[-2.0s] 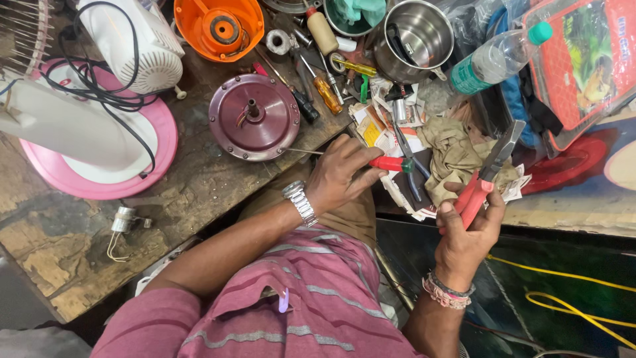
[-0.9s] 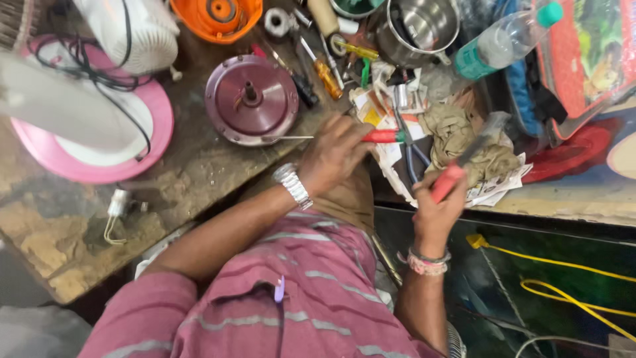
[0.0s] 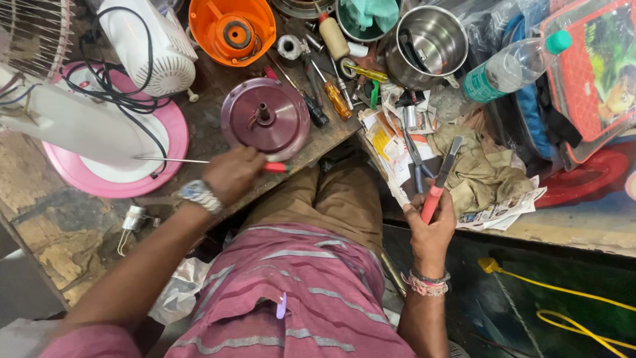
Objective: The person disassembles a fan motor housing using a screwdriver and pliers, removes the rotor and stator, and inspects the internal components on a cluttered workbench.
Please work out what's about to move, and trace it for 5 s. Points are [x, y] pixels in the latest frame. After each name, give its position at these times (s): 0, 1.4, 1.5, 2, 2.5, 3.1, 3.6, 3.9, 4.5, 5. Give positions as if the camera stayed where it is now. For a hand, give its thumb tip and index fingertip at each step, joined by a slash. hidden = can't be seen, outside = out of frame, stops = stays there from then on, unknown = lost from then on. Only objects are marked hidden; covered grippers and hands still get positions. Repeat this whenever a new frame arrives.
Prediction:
red screwdriver with green cap: [264, 167] [282, 158] [303, 150] [382, 180] [410, 126] [413, 122] [411, 107] [417, 139] [257, 160] [304, 149]
red-handled pliers: [437, 187] [451, 192] [450, 193] [469, 195] [481, 195] [484, 197] [435, 150] [497, 183] [444, 188] [445, 193]
left hand: [260, 179]/[260, 165] [276, 161]/[279, 149] [295, 151]/[297, 139] [384, 193]/[384, 171] [414, 140]/[413, 117] [414, 134]/[411, 111] [419, 128]/[414, 105] [418, 155]/[413, 135] [244, 165]/[252, 158] [302, 158]/[302, 144]
right hand: [407, 206]/[428, 180] [417, 211]/[440, 187] [416, 212]/[441, 188] [433, 213]/[458, 190] [442, 212]/[470, 190] [446, 211]/[474, 190] [420, 187]/[441, 158] [455, 203]/[480, 182] [415, 212]/[435, 187] [417, 217]/[438, 192]

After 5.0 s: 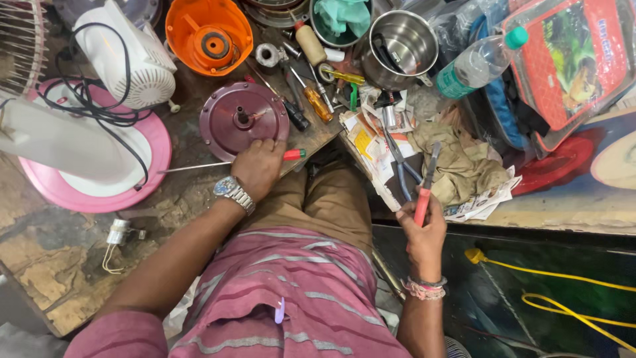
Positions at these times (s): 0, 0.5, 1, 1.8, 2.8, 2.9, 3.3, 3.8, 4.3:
red screwdriver with green cap: [285, 155] [382, 199] [380, 186] [374, 186] [374, 183] [374, 183] [374, 180] [365, 183] [371, 217]
red-handled pliers: [425, 190] [446, 188] [449, 189] [450, 191] [449, 192] [449, 192] [452, 197] [394, 217] [408, 181]
left hand: [284, 164]/[283, 151] [378, 213]/[382, 189] [380, 198]/[384, 177] [381, 201]/[376, 181] [382, 201]/[372, 180] [382, 201]/[372, 180] [384, 198]/[368, 179] [381, 191]/[372, 176] [363, 221]/[384, 206]
right hand: [400, 214]/[419, 189] [414, 211]/[436, 184] [417, 214]/[440, 187] [420, 213]/[442, 188] [418, 215]/[442, 189] [418, 215]/[441, 189] [422, 218]/[449, 195] [382, 234]/[404, 213] [394, 212]/[419, 182]

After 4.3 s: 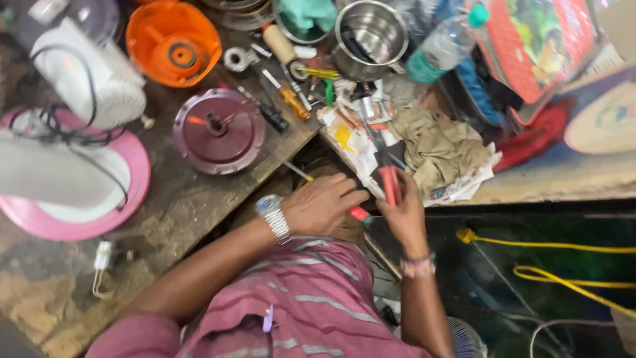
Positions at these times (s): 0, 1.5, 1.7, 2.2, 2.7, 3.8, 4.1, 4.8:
red screwdriver with green cap: [355, 211] [385, 143] stops
red-handled pliers: [386, 169] [380, 149] stops
maroon round fan motor housing: [219, 130] [211, 140] [211, 143] [209, 143] [209, 142] [209, 143] [209, 142] [211, 147]
black-handled screwdriver: [267, 111] [267, 111] [267, 111] [277, 97] [285, 139] [276, 146] [276, 145] [242, 135]
left hand: [347, 216]/[364, 198] [221, 175]/[159, 147] [225, 177]/[161, 146] [234, 184]/[162, 146] [236, 183]/[169, 147] [237, 186]/[173, 147] [237, 186]/[174, 146] [234, 190]/[170, 152]
right hand: [378, 201]/[398, 167] [291, 145]/[296, 127] [267, 141]/[271, 118] [279, 99]/[294, 66] [292, 140]/[305, 107] [279, 148]/[285, 118] [280, 148]/[288, 117] [240, 130]/[232, 132]

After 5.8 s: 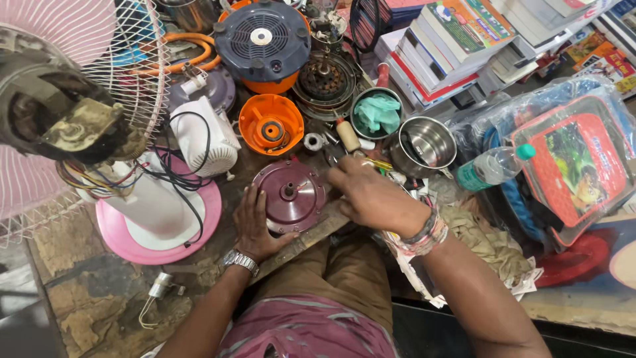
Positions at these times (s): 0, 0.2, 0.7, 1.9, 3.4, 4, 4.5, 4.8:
black-handled screwdriver: [333, 189] [332, 192] [331, 200] [351, 183] [347, 174] [336, 176] [327, 177] [331, 177]
left hand: [297, 237]/[264, 191] [297, 236]/[264, 190] [297, 236]/[263, 192] [263, 212]/[248, 191] [263, 213]/[255, 194] stops
right hand: [334, 203]/[333, 179] [332, 198]/[342, 185] [331, 203]/[333, 188] [353, 195]/[353, 173] [347, 182]/[354, 165] [308, 193]/[309, 177] [329, 179]/[326, 163] [341, 140]/[342, 139]

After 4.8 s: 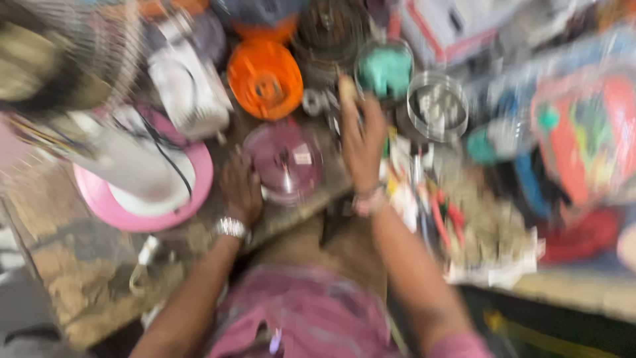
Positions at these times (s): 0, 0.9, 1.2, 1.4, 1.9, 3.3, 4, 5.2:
black-handled screwdriver: [332, 145] [344, 146] [340, 145] [338, 144] hidden [342, 140] [348, 146] hidden
right hand: [345, 104]/[347, 103] [358, 118]/[347, 124] [329, 139]/[338, 133] [336, 144]/[354, 132] [341, 154]/[335, 134] [340, 155]/[328, 116] [344, 158]/[338, 130] [334, 127]/[331, 112]

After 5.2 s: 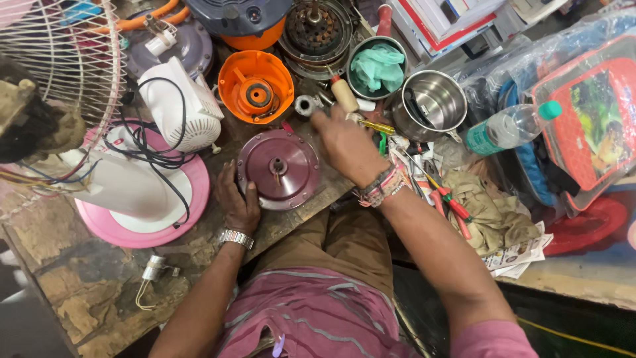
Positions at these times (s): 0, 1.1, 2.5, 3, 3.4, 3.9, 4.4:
black-handled screwdriver: hidden hidden [339, 139] [319, 142] [320, 132] [321, 129] [327, 122]
right hand: [325, 134]/[321, 119] [319, 210]/[321, 181] [326, 142]/[351, 117] [317, 139]/[340, 115] [317, 124]/[325, 98] [318, 112]/[327, 93] [319, 127]/[311, 97]

